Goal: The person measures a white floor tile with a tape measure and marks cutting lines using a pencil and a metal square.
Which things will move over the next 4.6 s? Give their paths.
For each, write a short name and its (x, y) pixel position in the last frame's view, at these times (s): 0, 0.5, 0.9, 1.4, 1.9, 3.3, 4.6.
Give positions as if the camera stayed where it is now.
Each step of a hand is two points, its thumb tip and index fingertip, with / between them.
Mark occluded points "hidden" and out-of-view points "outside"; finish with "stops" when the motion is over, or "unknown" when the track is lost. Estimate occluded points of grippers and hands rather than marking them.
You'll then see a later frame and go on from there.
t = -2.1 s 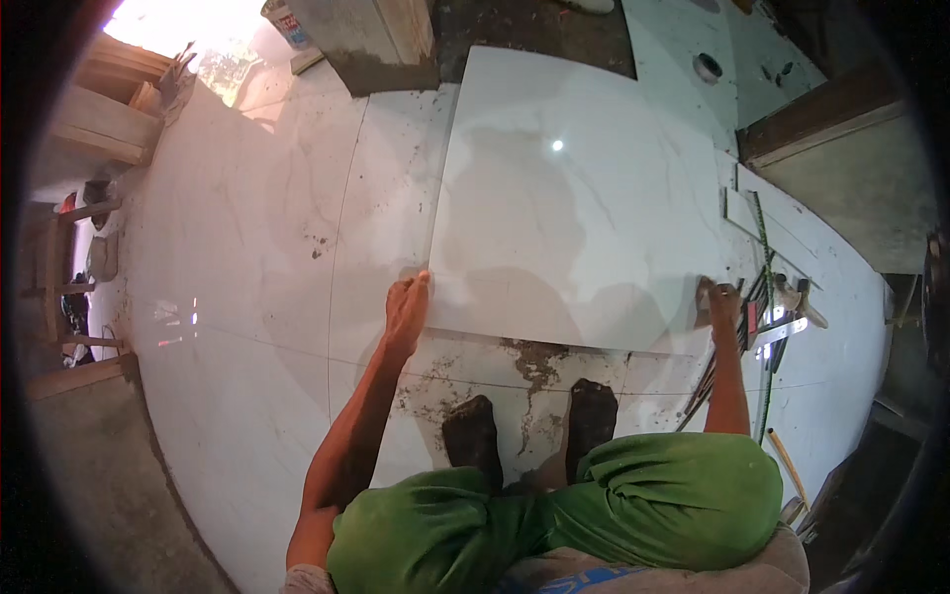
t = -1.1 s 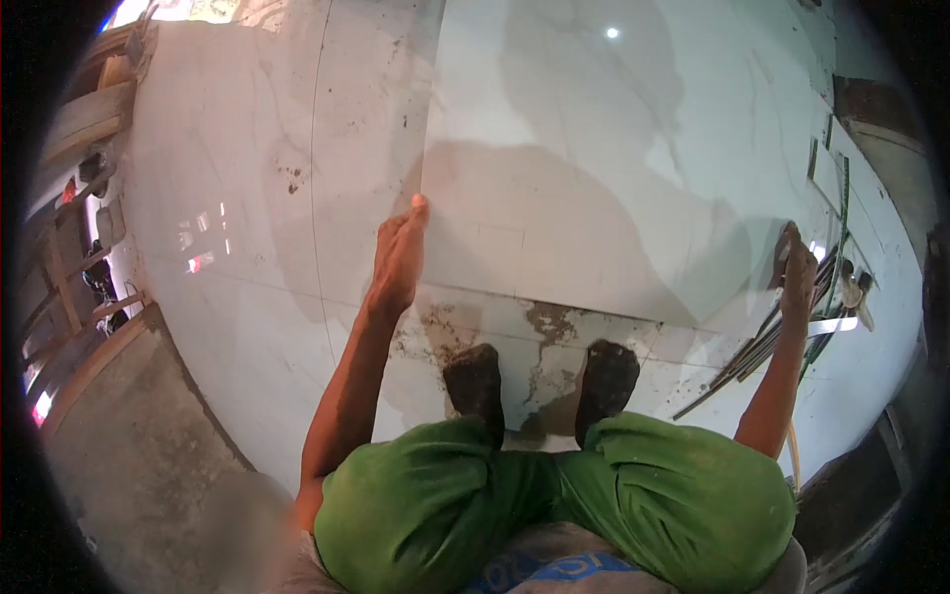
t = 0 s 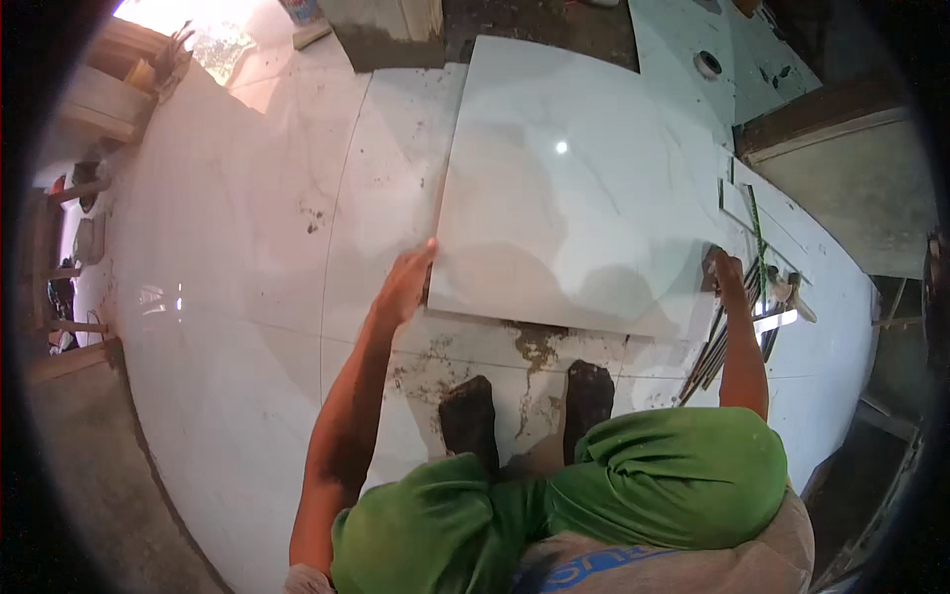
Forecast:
large white floor tile: (576, 193) (583, 201) (567, 212) (569, 202) (591, 202) stops
narrow white tile strip: (762, 226) (762, 226) (762, 226) (762, 226) (762, 226) (762, 281) (716, 280)
small tape measure case: (778, 282) (778, 282) (778, 282) (778, 282) (778, 282) (778, 282) (800, 270)
left hand: (432, 242)/(429, 271) (449, 266)/(439, 300) (445, 276)/(438, 295) (461, 279)/(448, 289) (776, 438)/(790, 417) (707, 282)/(690, 282) (651, 279)/(642, 290)
right hand: (714, 248)/(712, 266) (719, 244)/(719, 260) (712, 251)/(719, 260) (705, 277)/(715, 273) (731, 224)/(722, 224) (761, 304)/(756, 298) (758, 242)/(755, 249)

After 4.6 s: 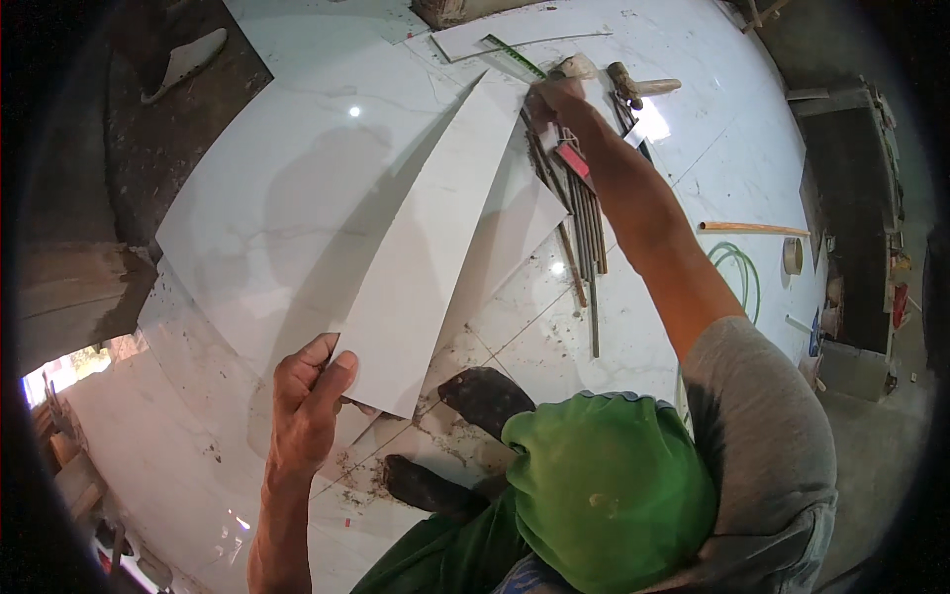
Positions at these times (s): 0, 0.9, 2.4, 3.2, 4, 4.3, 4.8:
narrow white tile strip: (430, 238) (342, 456) (231, 388) (232, 370) (262, 400) (258, 391) (253, 385)
small tape measure case: (572, 70) (534, 63) (528, 79) stops
left hand: (335, 362)/(353, 358) (300, 549)/(312, 530) (302, 487)/(306, 467) (312, 457)/(309, 454) (216, 364)/(219, 372) (210, 354)/(216, 367) (207, 346)/(208, 370)
right hand: (504, 88)/(508, 97) (510, 50)/(522, 56) (277, 408)/(270, 393) (295, 400)/(292, 387) (367, 445)/(350, 428) (357, 438)/(341, 424) (350, 433)/(336, 415)

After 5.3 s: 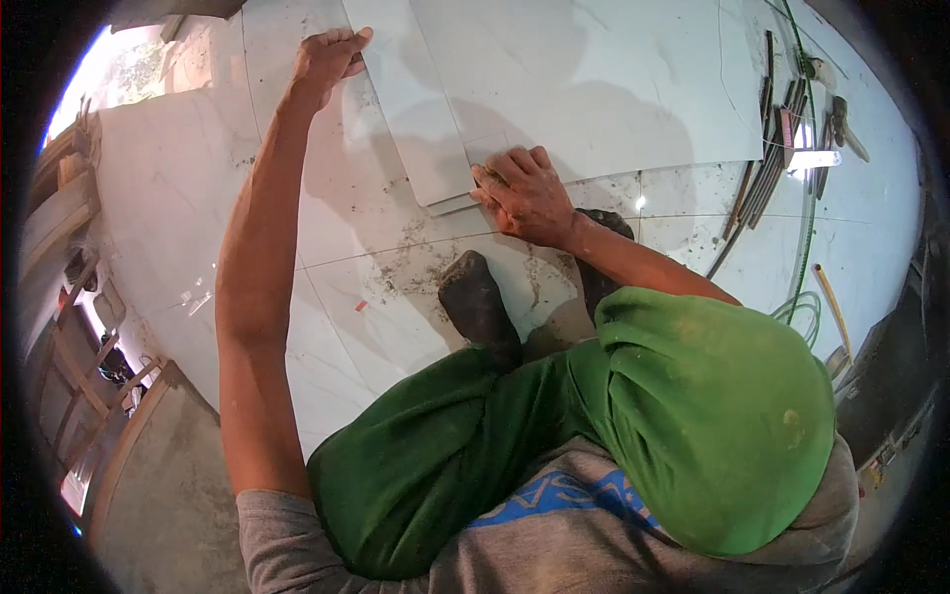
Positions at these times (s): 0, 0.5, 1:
narrow white tile strip: (407, 86) (390, 54) (395, 52)

